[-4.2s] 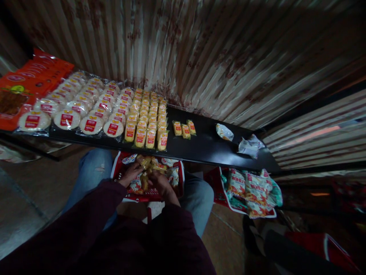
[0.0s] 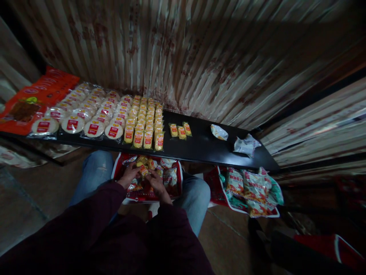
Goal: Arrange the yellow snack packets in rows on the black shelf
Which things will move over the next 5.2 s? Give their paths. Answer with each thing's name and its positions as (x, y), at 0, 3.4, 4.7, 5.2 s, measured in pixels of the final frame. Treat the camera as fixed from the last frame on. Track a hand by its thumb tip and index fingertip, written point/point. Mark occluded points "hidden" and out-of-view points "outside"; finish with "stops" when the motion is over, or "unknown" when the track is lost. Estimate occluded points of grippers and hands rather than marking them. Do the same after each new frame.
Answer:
bunch of yellow snack packets: (143, 173) (145, 182) (144, 181) (148, 187)
left hand: (142, 167)/(139, 163) (143, 177)/(143, 176) unknown
right hand: (146, 174)/(146, 170) (152, 186)/(149, 184) (150, 188)/(146, 186) (155, 192)/(152, 192)

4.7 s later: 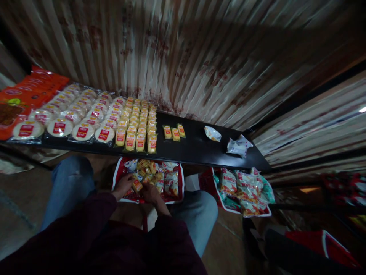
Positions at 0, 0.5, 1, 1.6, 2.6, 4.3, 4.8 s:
bunch of yellow snack packets: (137, 185) (142, 191) (142, 189) (140, 189) (144, 180) (148, 178) (148, 178)
right hand: (143, 192)/(139, 191) (149, 196)/(146, 196) (147, 195)/(144, 192) (146, 194)/(143, 190) (150, 192)/(147, 189) (153, 181)/(153, 182) (151, 182)/(152, 183)

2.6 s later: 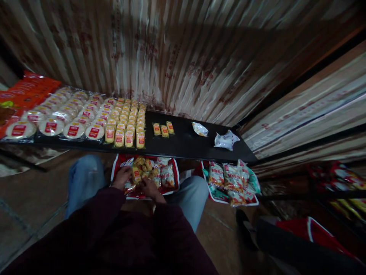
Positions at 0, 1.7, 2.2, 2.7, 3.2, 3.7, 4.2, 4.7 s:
bunch of yellow snack packets: (136, 175) (140, 173) (140, 173) (139, 174) (139, 175) (146, 170) (153, 166) (161, 149)
left hand: (133, 170)/(132, 169) (137, 170)/(135, 169) (140, 172)/(136, 170) (142, 173)/(140, 171) (141, 172)/(142, 169) (147, 169)/(145, 165) (153, 164)/(153, 161) (161, 152)/(160, 146)
right hand: (142, 186)/(140, 184) (145, 176)/(145, 177) (143, 177)/(144, 178) unknown

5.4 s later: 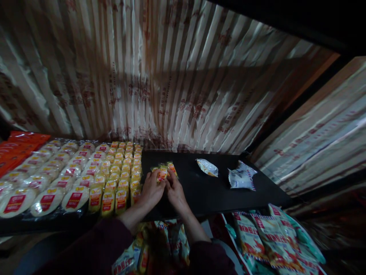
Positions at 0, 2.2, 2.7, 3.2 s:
bunch of yellow snack packets: (162, 176) (145, 149) stops
right hand: (165, 179)/(166, 170) (149, 153)/(147, 153) (150, 153)/(146, 152) (155, 155)/(151, 150)

